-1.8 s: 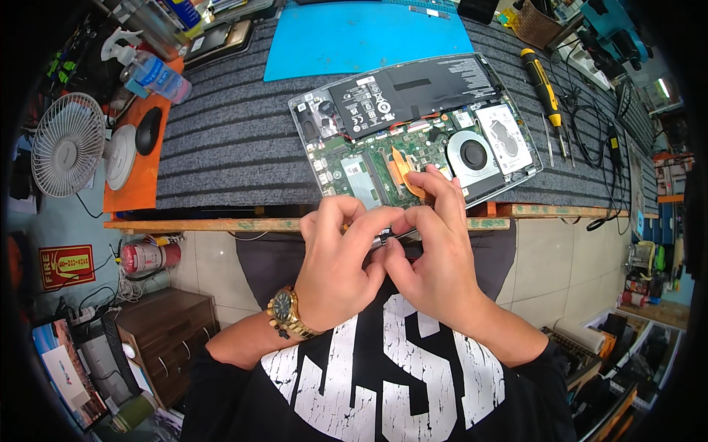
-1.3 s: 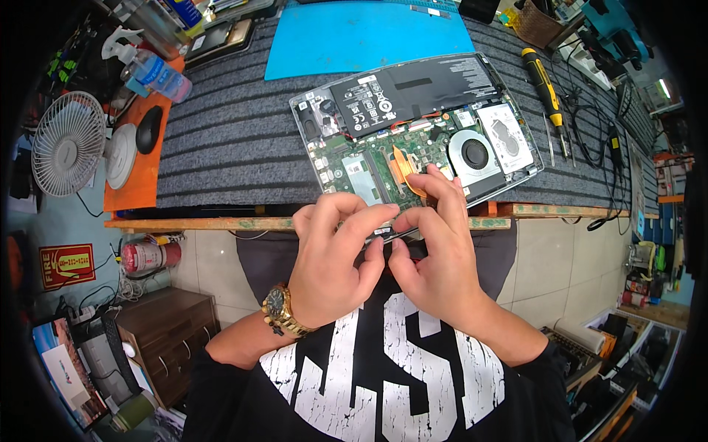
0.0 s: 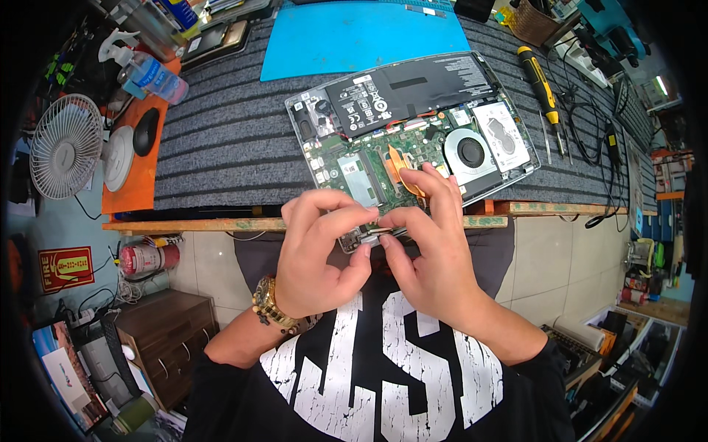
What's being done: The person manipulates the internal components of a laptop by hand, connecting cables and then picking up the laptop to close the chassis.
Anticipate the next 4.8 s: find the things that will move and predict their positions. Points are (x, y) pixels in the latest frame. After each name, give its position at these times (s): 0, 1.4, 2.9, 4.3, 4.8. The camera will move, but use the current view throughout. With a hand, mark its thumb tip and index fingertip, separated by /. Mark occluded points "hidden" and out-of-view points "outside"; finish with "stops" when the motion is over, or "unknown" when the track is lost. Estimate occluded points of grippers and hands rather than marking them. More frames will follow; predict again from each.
left hand: (360, 248)/(372, 219) (363, 241)/(357, 220) (368, 238)/(368, 225) (369, 248)/(378, 245) (363, 245)/(367, 245)
right hand: (392, 238)/(388, 223) (395, 229)/(394, 220) (397, 234)/(396, 228) (403, 239)/(406, 241) (394, 241)/(396, 241)

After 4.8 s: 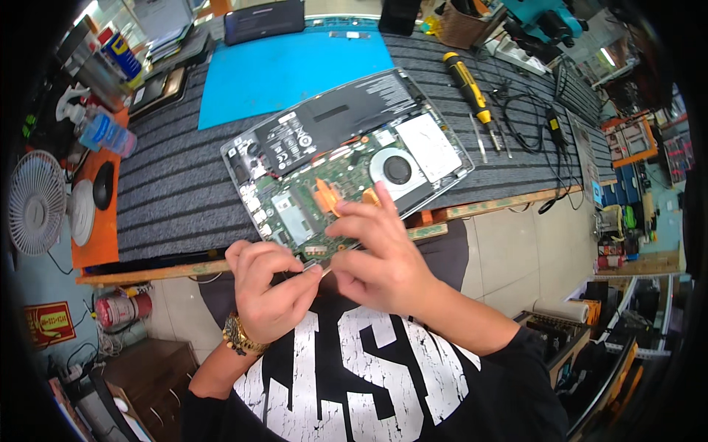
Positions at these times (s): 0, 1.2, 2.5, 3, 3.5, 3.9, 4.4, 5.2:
metal tweezers: (479, 139) (477, 127) (351, 274) (348, 272) (352, 264) (354, 263) (348, 275) (351, 272)
black laptop cable with silver connector: (324, 272) (333, 267) (341, 268) stops
left hand: (312, 276)/(314, 276) (319, 275)/(322, 270) (331, 271)/(328, 279) stops
right hand: (340, 268)/(339, 269) (483, 138)/(489, 140) (381, 280)/(372, 271) (384, 274)/(370, 268) stops

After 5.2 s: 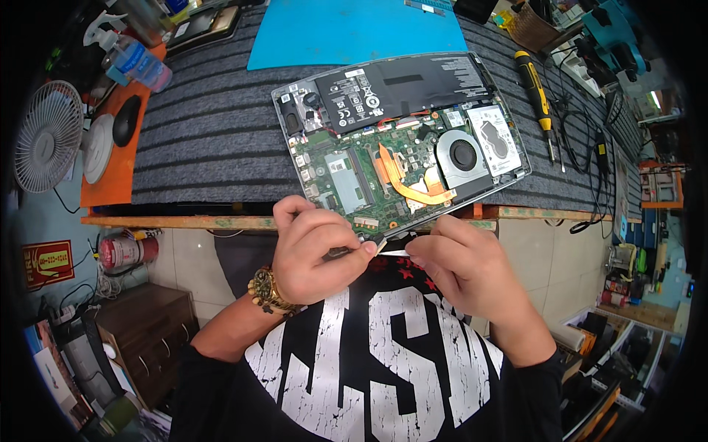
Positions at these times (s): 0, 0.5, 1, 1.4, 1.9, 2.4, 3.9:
metal tweezers: (399, 253) (409, 245) (410, 239) (402, 250) (401, 254) (404, 250) (414, 236)

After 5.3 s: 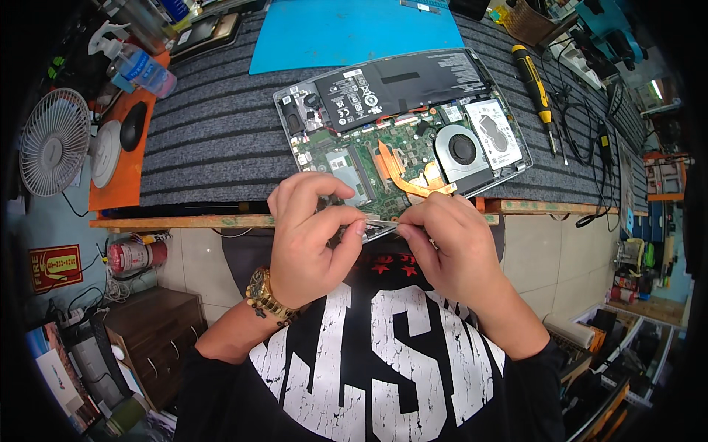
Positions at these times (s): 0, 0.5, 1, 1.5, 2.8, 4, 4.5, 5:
metal tweezers: (387, 224) (387, 225) (395, 228) (405, 225) (395, 228) (392, 226) (397, 228) (405, 229)
right hand: (406, 230)/(411, 226) (407, 230)/(409, 227) (418, 234)/(423, 229) (420, 229)/(427, 228) (404, 232)/(412, 230) (399, 232)/(407, 230) (406, 232)/(413, 231) (409, 235)/(419, 233)

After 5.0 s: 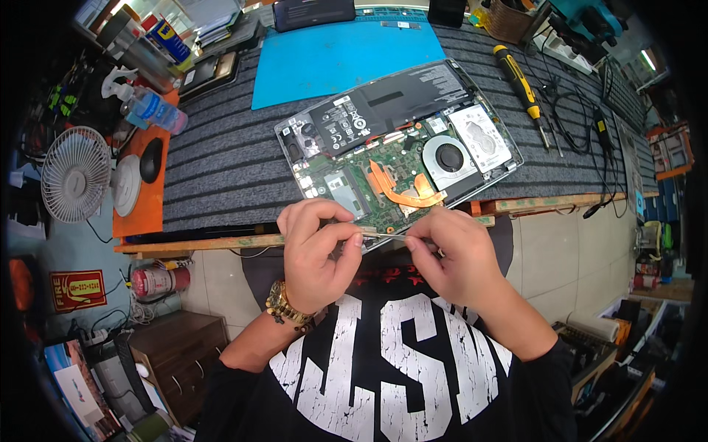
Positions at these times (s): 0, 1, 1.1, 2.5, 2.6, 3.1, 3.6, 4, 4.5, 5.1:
metal tweezers: (393, 236) (399, 236) (403, 235) (560, 133) (554, 142) stops
right hand: (408, 243)/(417, 241) (408, 244)/(415, 240) (411, 242)/(418, 238) (559, 135)/(565, 124) (540, 143)/(546, 129) (386, 241)/(387, 234) (385, 233)/(391, 235) (384, 230)/(393, 237) (385, 230)/(394, 235) (387, 232)/(388, 233)

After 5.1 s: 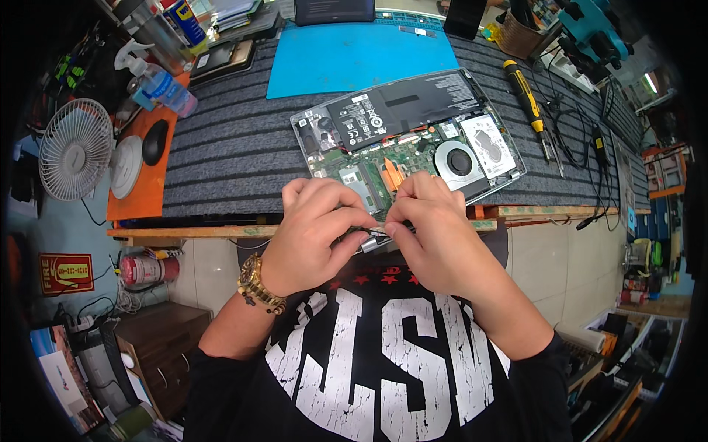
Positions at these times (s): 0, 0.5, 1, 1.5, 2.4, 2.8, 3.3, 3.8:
right hand: (395, 230)/(395, 231) (391, 227)/(398, 229) (392, 226)/(401, 230) (391, 226)/(402, 227) (408, 253)/(391, 237) (411, 256)/(391, 241) (413, 256)/(390, 241) (417, 256)/(391, 239)

